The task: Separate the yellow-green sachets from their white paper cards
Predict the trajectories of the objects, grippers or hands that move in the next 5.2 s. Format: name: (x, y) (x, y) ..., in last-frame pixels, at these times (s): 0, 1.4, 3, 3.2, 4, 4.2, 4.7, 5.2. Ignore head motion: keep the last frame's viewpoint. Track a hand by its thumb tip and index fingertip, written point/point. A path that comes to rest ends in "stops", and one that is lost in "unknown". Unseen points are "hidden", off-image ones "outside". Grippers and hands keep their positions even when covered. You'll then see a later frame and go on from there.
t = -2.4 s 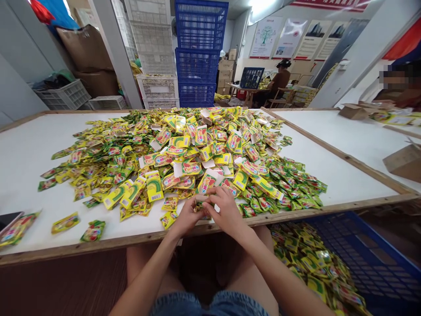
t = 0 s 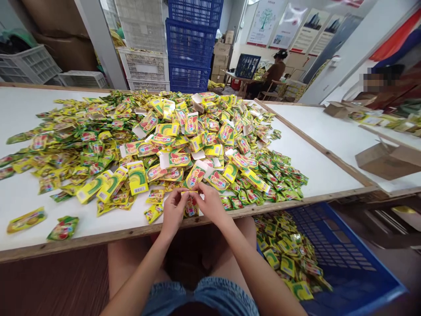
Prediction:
yellow-green paper box: (191, 205) (188, 207) (245, 204) hidden hidden hidden hidden hidden
yellow-green paper box: (195, 176) (195, 176) (195, 176) (195, 176) (195, 176) (195, 176) (204, 184) (201, 209)
yellow-green paper box: (156, 172) (156, 172) (156, 172) (156, 172) (150, 179) (151, 182) (153, 191) (153, 191)
bunch of yellow-green sachets: hidden hidden hidden hidden (179, 201) (190, 203) (242, 201) (226, 201)
left hand: (188, 194)/(189, 191) (188, 199)/(181, 191) (189, 199)/(185, 183) (186, 184)/(182, 169) (182, 179)/(181, 172) (184, 181)/(183, 173) (202, 190)/(198, 180) (205, 200)/(202, 191)
right hand: (192, 193)/(192, 193) (186, 195)/(185, 196) (250, 208)/(246, 197) unknown

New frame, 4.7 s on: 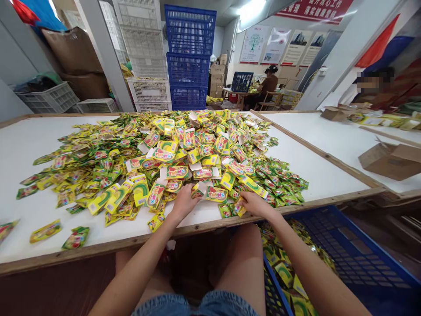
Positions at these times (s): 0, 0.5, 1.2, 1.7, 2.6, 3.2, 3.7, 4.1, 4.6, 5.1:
yellow-green paper box: (199, 190) (194, 211) (196, 207) (192, 208) (190, 207) (191, 209) (189, 211) (190, 212) (192, 209) hidden
bunch of yellow-green sachets: (241, 207) (225, 208) (200, 192) (194, 199) hidden hidden hidden hidden hidden hidden
left hand: (201, 197)/(197, 188) (203, 206)/(201, 198) (208, 210)/(205, 209) (206, 209)/(204, 208) (202, 208)/(204, 202) (192, 207)/(189, 198) (191, 207)/(192, 204) (191, 203)/(192, 202) (190, 209)/(193, 205) (190, 206)/(191, 204)
right hand: (243, 203)/(242, 204) (226, 211)/(230, 202) (207, 195)/(201, 192) (200, 195)/(192, 190) (194, 200)/(195, 198) (199, 203)/(199, 200) (196, 206)/(193, 203) (196, 201)/(194, 202) (197, 206)/(193, 204) (238, 205)/(233, 199)

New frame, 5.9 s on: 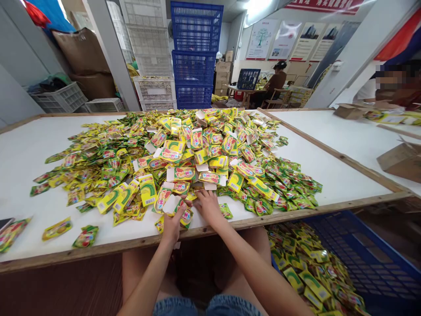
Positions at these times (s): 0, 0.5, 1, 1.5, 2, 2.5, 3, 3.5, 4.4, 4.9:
yellow-green paper box: (182, 212) (183, 212) (186, 213) (203, 217) (207, 228) (208, 217) (208, 212) (206, 213) (217, 217) hidden
bunch of yellow-green sachets: (197, 191) (209, 197) (223, 213) (227, 196) (209, 204) hidden hidden hidden hidden hidden
left hand: (186, 204)/(185, 198) (186, 205)/(184, 200) (190, 207)/(189, 198) (215, 208)/(214, 212) (221, 220)/(220, 220) (219, 214)/(219, 210) (205, 209)/(204, 199) (204, 210)/(206, 204) (198, 213)/(199, 205) (167, 196)/(164, 187)
right hand: (198, 201)/(197, 193) (213, 197)/(211, 195) (220, 213)/(219, 208) (225, 198)/(224, 193) (217, 205)/(208, 204) (213, 209)/(209, 209) (215, 205)/(214, 198) (210, 206)/(206, 203) (228, 210)/(220, 209) (251, 215)/(247, 215)

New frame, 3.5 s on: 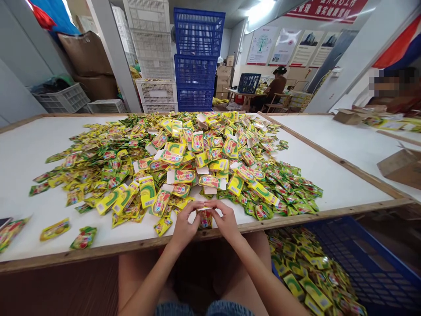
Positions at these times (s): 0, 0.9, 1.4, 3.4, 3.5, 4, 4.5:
yellow-green paper box: (205, 217) (216, 221) hidden hidden hidden hidden hidden
yellow-green paper box: (160, 202) (160, 202) (161, 198) (170, 204) (172, 209) (185, 215) (190, 214)
bunch of yellow-green sachets: hidden hidden hidden (207, 214) (206, 214) (207, 218) (213, 204)
left hand: (203, 214)/(205, 208) (197, 217)/(199, 209) (166, 199)/(164, 190) (179, 212)/(176, 206) (185, 214)/(177, 204) (193, 210)/(191, 204) (202, 212)/(200, 208)
right hand: (209, 210)/(205, 207) (227, 215)/(219, 213) (250, 220)/(246, 219) (208, 214)/(209, 209) (208, 214)/(207, 206) (208, 219)/(207, 208) (213, 207)/(211, 199)

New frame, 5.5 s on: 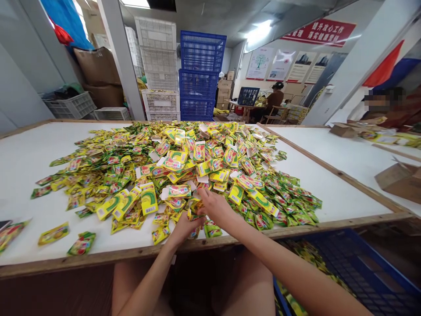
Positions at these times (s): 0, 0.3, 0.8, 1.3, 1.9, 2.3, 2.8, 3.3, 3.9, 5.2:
left hand: (206, 218)/(204, 218) (206, 217)/(204, 218) (203, 217)/(201, 217) (202, 217)/(203, 212) (197, 218)/(193, 212) (194, 217)/(193, 210) (194, 218)/(197, 214) (194, 215)/(196, 211) (194, 219)/(196, 213) (196, 221)/(190, 210)
right hand: (202, 208)/(198, 198) (209, 210)/(200, 205) (198, 212)/(192, 209) (197, 215)/(196, 216) (204, 217)/(201, 211) (202, 215)/(199, 216) (200, 217)/(199, 215) (202, 212)/(198, 213) (202, 219)/(199, 216) (195, 217)/(193, 217)

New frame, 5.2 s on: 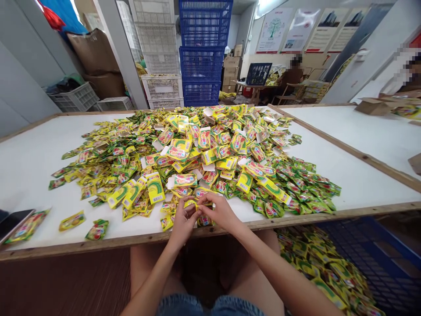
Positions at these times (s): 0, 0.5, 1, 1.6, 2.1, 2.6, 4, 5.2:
yellow-green paper box: (204, 193) (204, 193) (204, 193) (206, 185) (168, 191) (189, 209) (206, 210) (205, 207)
bunch of yellow-green sachets: hidden hidden hidden hidden (187, 204) (224, 211) (217, 188) hidden
left hand: (202, 210)/(195, 199) (203, 212)/(196, 200) (206, 214)/(205, 206) (211, 194)/(215, 190) (169, 187)/(165, 179) (199, 211)/(198, 205) (216, 208)/(213, 209) (206, 206)/(197, 196)
right hand: (202, 206)/(199, 206) (202, 209)/(201, 211) (211, 212)/(206, 204) (276, 225)/(272, 221) (188, 208)/(192, 201) (224, 205)/(229, 211) (221, 189)/(218, 186) (214, 204)/(213, 196)

